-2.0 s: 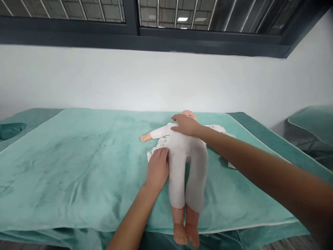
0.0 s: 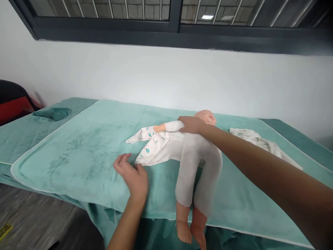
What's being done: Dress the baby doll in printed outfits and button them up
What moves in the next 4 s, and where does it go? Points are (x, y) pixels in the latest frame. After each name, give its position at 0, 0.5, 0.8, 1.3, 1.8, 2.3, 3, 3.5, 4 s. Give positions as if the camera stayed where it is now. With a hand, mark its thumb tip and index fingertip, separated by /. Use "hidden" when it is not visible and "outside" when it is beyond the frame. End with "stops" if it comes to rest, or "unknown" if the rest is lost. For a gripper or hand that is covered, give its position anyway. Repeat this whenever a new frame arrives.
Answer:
baby doll: (201, 154) (197, 153) (203, 154) (186, 154) (184, 150) (184, 148) (184, 148) (175, 146) (176, 146)
white printed baby shirt: (162, 147) (167, 149) (164, 145) (158, 149) (160, 143) (169, 141) (165, 141) (161, 137) (164, 141)
left hand: (138, 164)/(136, 155) (160, 140)/(161, 138) (147, 130)/(150, 132) (161, 121)/(162, 126) (162, 117)/(160, 122) (182, 120)/(183, 123) (137, 139)/(139, 131) (140, 153)/(144, 143) (159, 166)/(159, 171)
right hand: (181, 130)/(180, 127) (170, 134)/(169, 129) (174, 126)/(170, 121) (163, 130)/(162, 130) (201, 135)/(200, 131) (198, 137)/(197, 134) (190, 132)/(196, 132) (189, 134)/(193, 128) (190, 134)/(191, 129)

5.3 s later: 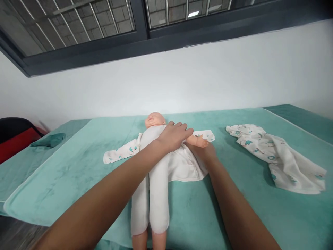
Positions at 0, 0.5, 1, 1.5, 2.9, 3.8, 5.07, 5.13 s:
baby doll: (154, 161) (153, 153) (159, 155) (160, 165) stops
white printed baby shirt: hidden hidden (180, 145) (157, 148) (158, 154) (143, 163) (137, 170) (137, 170)
left hand: (177, 136)/(186, 136) (183, 136)/(178, 133) (174, 126)/(178, 125) (147, 135)/(148, 134) (109, 158)/(114, 153) (106, 161)/(110, 157) (105, 160)/(107, 151) (105, 159)/(106, 151)

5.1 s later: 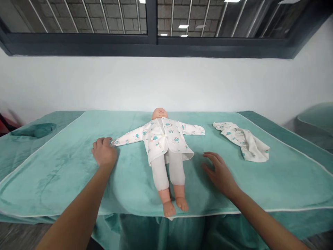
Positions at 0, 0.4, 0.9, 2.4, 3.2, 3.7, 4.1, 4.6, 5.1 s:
white printed baby pants: (245, 140) (245, 140) (231, 133) (206, 149) (175, 181) (166, 205) (163, 180) (170, 186) (181, 206)
left hand: (111, 146)/(111, 139) (112, 143)/(113, 139) (136, 147)/(137, 148) unknown
right hand: (204, 164)/(203, 156) (231, 145)/(242, 136) (227, 142)/(228, 145) (214, 142)/(201, 139) (226, 146)/(224, 144) (208, 168)/(204, 170) (207, 178)/(202, 183) (179, 175)/(173, 162) (171, 153)/(174, 148)

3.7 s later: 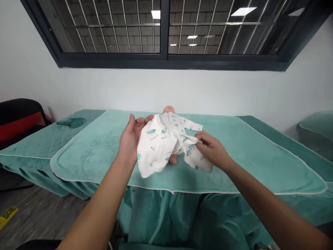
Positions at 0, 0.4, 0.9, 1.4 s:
white printed baby pants: (169, 146) (167, 150) (172, 157) (177, 146)
left hand: (135, 112)/(148, 122) (150, 134)/(152, 138) (166, 147)/(166, 147) (176, 130)/(172, 132)
right hand: (197, 142)/(194, 144) (197, 153)/(194, 156) (179, 152)/(175, 145) (173, 128)/(175, 128)

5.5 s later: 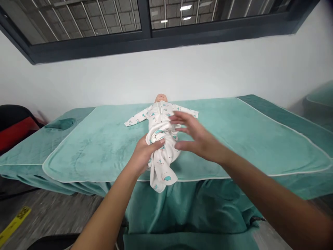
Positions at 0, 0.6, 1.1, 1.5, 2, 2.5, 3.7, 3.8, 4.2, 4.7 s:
white printed baby pants: (163, 151) (162, 154) (157, 184) (162, 161) (166, 159) (166, 151) (161, 144) (161, 142) (158, 135) (158, 141)
left hand: (165, 141)/(164, 134) (162, 140)/(160, 133) (158, 177)/(159, 175) (169, 146)/(167, 146) (166, 152)/(170, 144) (168, 138)/(169, 133) (156, 130)/(156, 134) (156, 131)/(156, 135) (154, 117)/(154, 123) (159, 127)/(158, 131)
right hand: (175, 147)/(172, 114) (164, 145)/(158, 142) (165, 177)/(163, 177) (172, 147)/(170, 142) (176, 144)/(174, 140) unknown

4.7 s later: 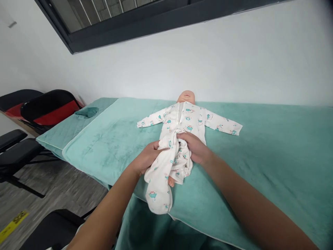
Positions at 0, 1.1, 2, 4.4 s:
white printed baby pants: (168, 165) (164, 168) (165, 169) (158, 186)
left hand: (173, 148)/(172, 149) (162, 144)/(167, 151) (165, 151)/(166, 154) (157, 188)/(151, 176)
right hand: (174, 136)/(172, 138) (168, 155)/(163, 145) (167, 154)/(161, 148) (167, 169)/(164, 168)

